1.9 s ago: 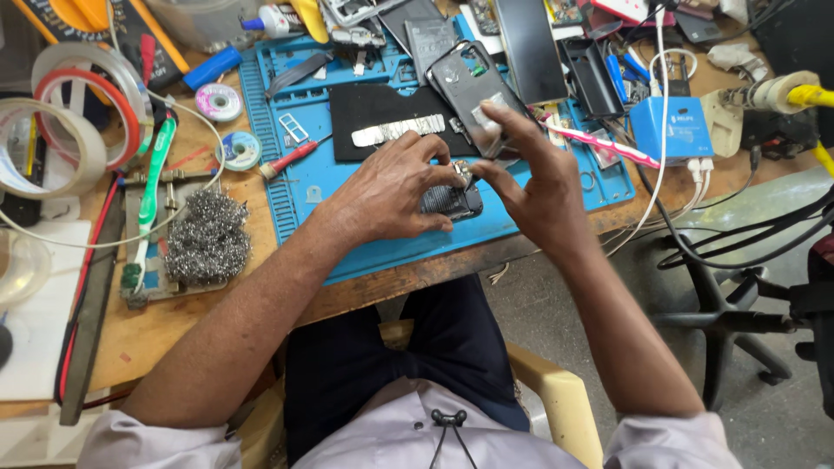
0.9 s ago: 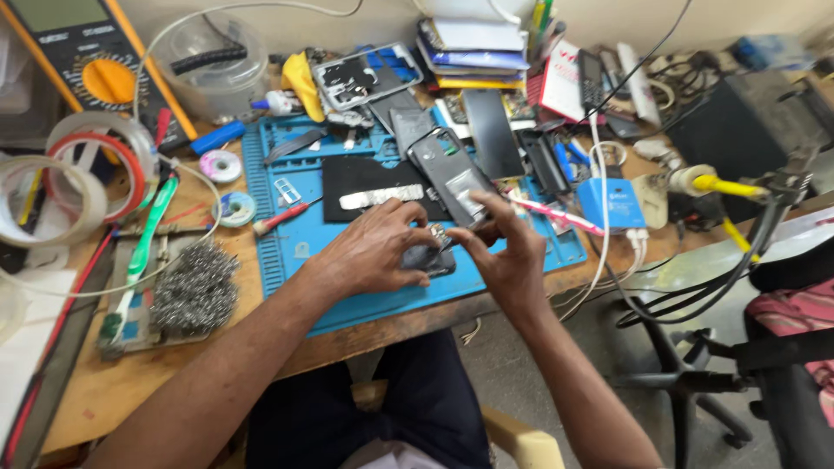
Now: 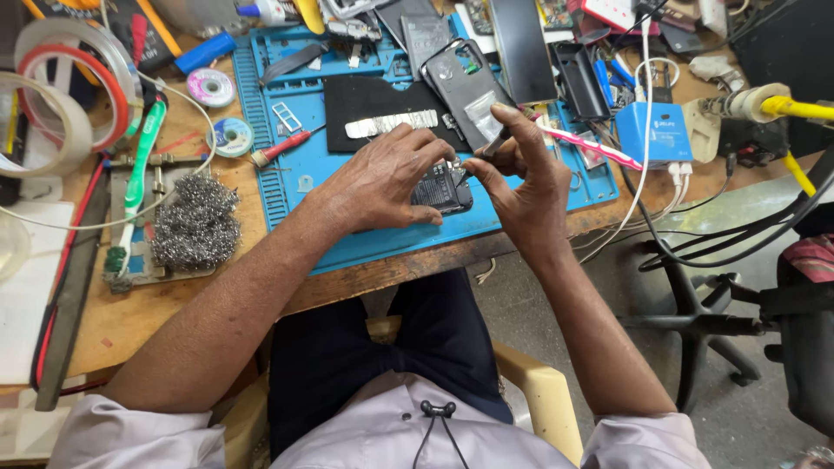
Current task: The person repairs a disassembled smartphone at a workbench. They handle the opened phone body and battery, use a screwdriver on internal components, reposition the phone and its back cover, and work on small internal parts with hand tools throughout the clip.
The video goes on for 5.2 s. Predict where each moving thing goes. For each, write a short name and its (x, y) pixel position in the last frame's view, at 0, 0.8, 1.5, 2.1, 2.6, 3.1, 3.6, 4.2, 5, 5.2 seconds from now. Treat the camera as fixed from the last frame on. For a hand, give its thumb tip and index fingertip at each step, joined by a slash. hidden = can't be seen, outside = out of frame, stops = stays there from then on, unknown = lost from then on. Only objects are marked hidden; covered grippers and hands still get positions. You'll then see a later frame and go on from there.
opened smartphone body with battery: (437, 191) (437, 191) (437, 191) (437, 191) (437, 191) (404, 202) (404, 197) (402, 183) (400, 210) (400, 210)
dark grey phone back cover: (469, 94) (469, 94) (465, 118) (411, 78) stops
black phone inner frame: hidden hidden hidden (494, 141) (482, 75) (394, 196) (400, 194) (398, 179) (474, 162) (397, 206)
grey and black precision screwdriver: (495, 147) (580, 143) hidden hidden hidden (540, 179) stops
left hand: (438, 228)/(449, 161) (448, 237)/(446, 170) (444, 134)/(431, 88) (376, 83)/(353, 34) (371, 58)/(400, 75) (347, 198)/(358, 200) (291, 242)/(295, 193) (304, 231)/(327, 185) (308, 205)/(371, 160) (311, 201)/(365, 157)
right hand: (471, 166)/(504, 108) (575, 148)/(594, 88) (477, 165)/(506, 102) (489, 87)/(503, 82) (524, 93)/(532, 82) (427, 242)/(424, 185) (435, 228)/(412, 166) (421, 219)/(418, 149) (471, 216)/(495, 141) (417, 252)/(428, 173)

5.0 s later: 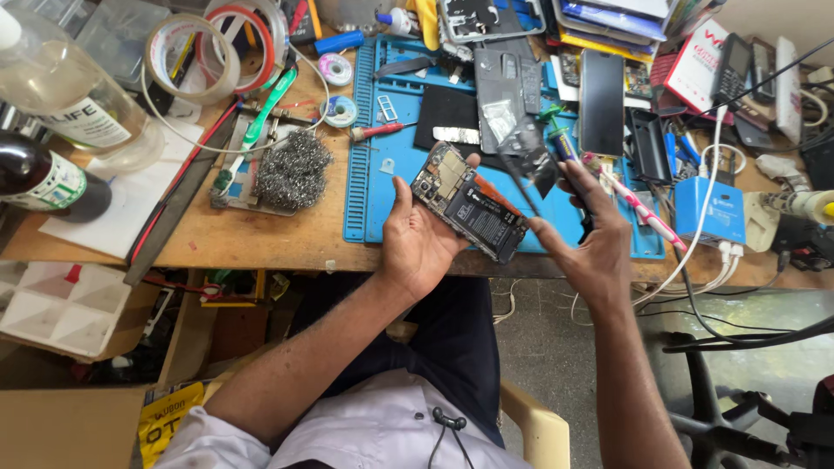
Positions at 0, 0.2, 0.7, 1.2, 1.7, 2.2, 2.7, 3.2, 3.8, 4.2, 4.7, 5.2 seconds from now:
opened smartphone body with battery: (469, 202) (468, 203) (466, 204) (469, 208) (485, 217) (481, 225) (474, 229) (478, 238) (471, 233) (452, 226) stops
black phone inner frame: (545, 176) (468, 197) (464, 201) (468, 204) (482, 213) (480, 221) (473, 225) (478, 235) (474, 228) (456, 221) stops
left hand: (393, 176)/(454, 155) (394, 176)/(449, 152) (393, 174)/(456, 154) (397, 179)/(456, 164) (423, 182)/(465, 161) (421, 176)/(460, 162) (410, 174)/(443, 165) (426, 177)/(440, 186) (455, 151)/(471, 159) (472, 145)/(483, 152) stops
right hand: (530, 224)/(568, 163) (474, 242)/(506, 172) (463, 246)/(495, 174) (463, 203)/(474, 156) (482, 165)/(479, 157) (486, 167)/(481, 169) (482, 205)/(483, 195) (491, 203)/(487, 183) (509, 190)/(493, 127) (506, 196)/(501, 125) (520, 192)/(519, 155) (501, 183)/(498, 171)

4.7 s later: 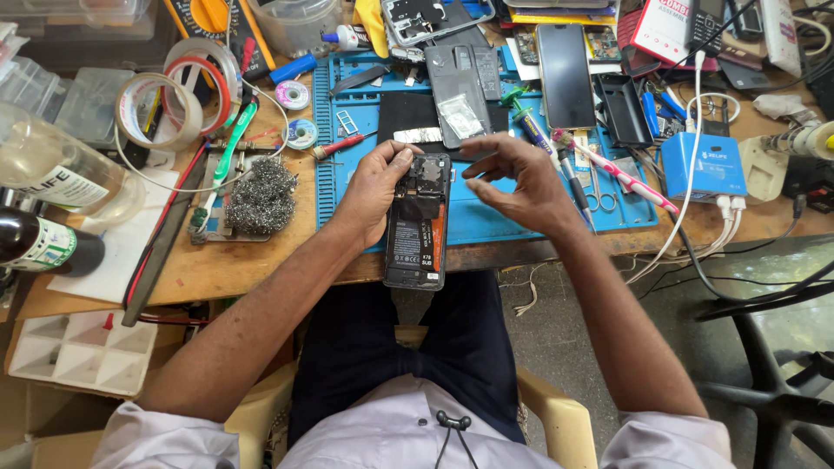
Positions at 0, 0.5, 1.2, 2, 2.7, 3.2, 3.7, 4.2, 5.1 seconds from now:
opened smartphone body with battery: (418, 221) (420, 224) (418, 223) (417, 227) (426, 229) (428, 200) (418, 174) (443, 184) (404, 187)
black phone inner frame: (418, 216) (420, 219) (418, 218) (417, 222) (426, 223) (427, 195) (417, 171) (443, 181) (404, 182)
left hand: (418, 141)/(429, 147) (418, 146)/(431, 151) (413, 142)/(427, 146) (396, 151)/(425, 156) (403, 150)/(422, 168) (399, 165)/(420, 167) (395, 185)/(415, 185) (399, 208)/(392, 169) (359, 193)/(354, 170)
right hand: (473, 181)/(465, 144) (452, 174)/(448, 163) (485, 179)/(486, 166) (434, 169)/(431, 159) (446, 155)/(441, 161) (450, 153)/(446, 157) (447, 199)/(461, 156) (463, 194)/(465, 169) (431, 196)/(429, 175)

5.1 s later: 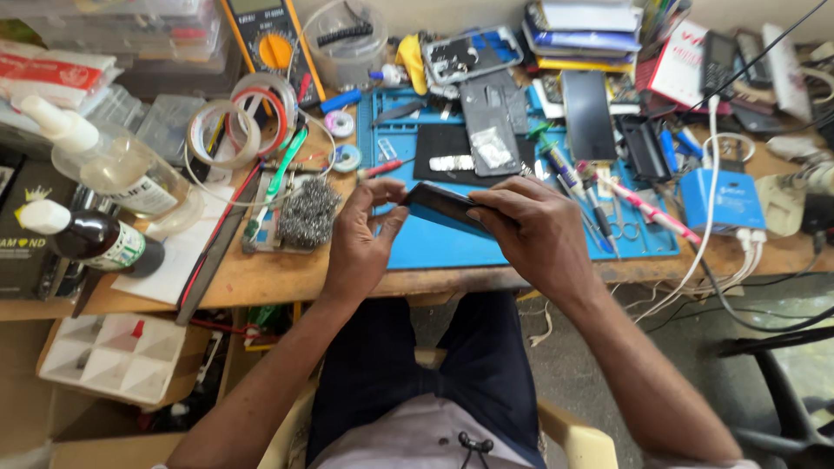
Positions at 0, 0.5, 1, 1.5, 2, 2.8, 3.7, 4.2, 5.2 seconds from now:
opened smartphone body with battery: (450, 206) (433, 220) (430, 216) (447, 215) (470, 218) (481, 200) (450, 210) (461, 218) (437, 218)
black phone inner frame: (450, 202) (432, 214) (430, 210) (447, 209) (471, 213) (485, 194) (452, 205) (447, 207) (437, 212)
left hand: (407, 211)/(404, 190) (419, 216)/(421, 205) (423, 214)/(419, 203) (422, 218)/(422, 200) (451, 217)/(453, 207) (438, 210)/(435, 188) (408, 202)/(401, 185) (456, 201)/(460, 186) (421, 211)/(421, 199)
right hand: (475, 215)/(474, 196) (446, 220)/(446, 211) (441, 218)/(440, 205) (471, 219)/(471, 204) (490, 222)/(492, 205) (518, 208)/(524, 187) (466, 222)/(471, 199) (471, 205)/(472, 180) (456, 221)/(460, 207)

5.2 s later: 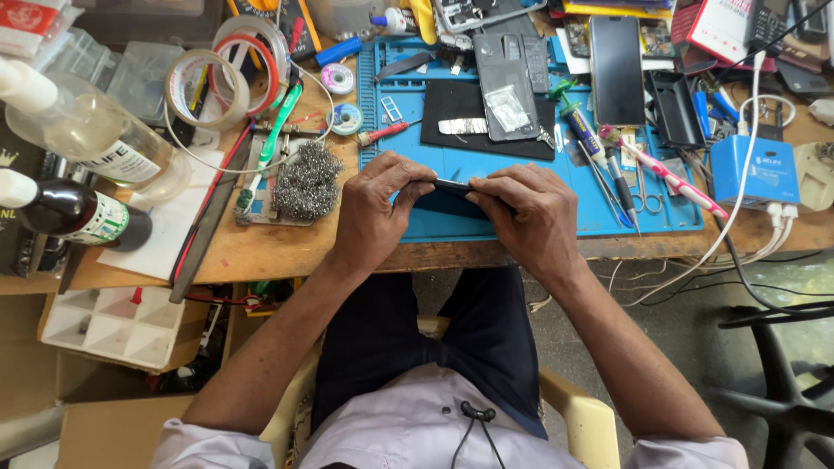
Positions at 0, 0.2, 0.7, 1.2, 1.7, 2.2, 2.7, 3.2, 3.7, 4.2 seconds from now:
opened smartphone body with battery: (451, 194) (450, 192) (444, 190) (472, 192) (476, 200) (487, 201) (499, 201) (519, 210) (464, 219) (454, 204)
black phone inner frame: (451, 188) (450, 187) (444, 184) (472, 186) (480, 191) (487, 196) (500, 196) (520, 206) (460, 218) (450, 205)
left hand: (432, 187)/(433, 173) (434, 190)/(431, 170) (432, 189)/(430, 172) (454, 194)/(452, 178) (474, 192)/(473, 179) (480, 196)/(480, 188) (482, 197)/(483, 187) (502, 209)/(508, 195) (422, 248)/(429, 220) (412, 236)/(412, 193)
right hand: (471, 197)/(476, 183) (472, 200)/(475, 175) (461, 194)/(463, 178) (489, 198)/(495, 177) (485, 198)/(488, 181) (500, 203)/(504, 184) (517, 203)/(526, 187) (531, 214)/(537, 194) (526, 245)/(522, 236) (525, 231)/(518, 220)

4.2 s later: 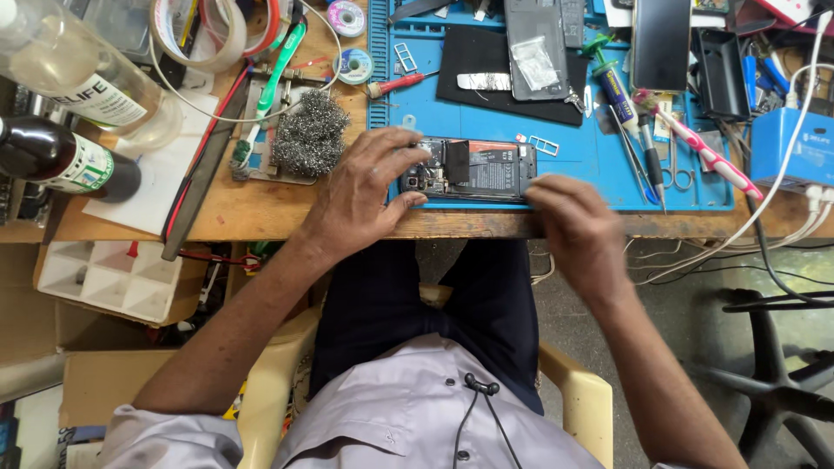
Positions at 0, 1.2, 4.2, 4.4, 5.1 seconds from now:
dark grey phone back cover: (536, 46) (536, 46) (536, 46) (536, 46) (630, 35)
flat silver metal strip: (486, 81) (486, 81) (486, 81) (486, 81) (486, 46)
right hand: (542, 202)/(536, 190) (471, 191)/(446, 170) unknown

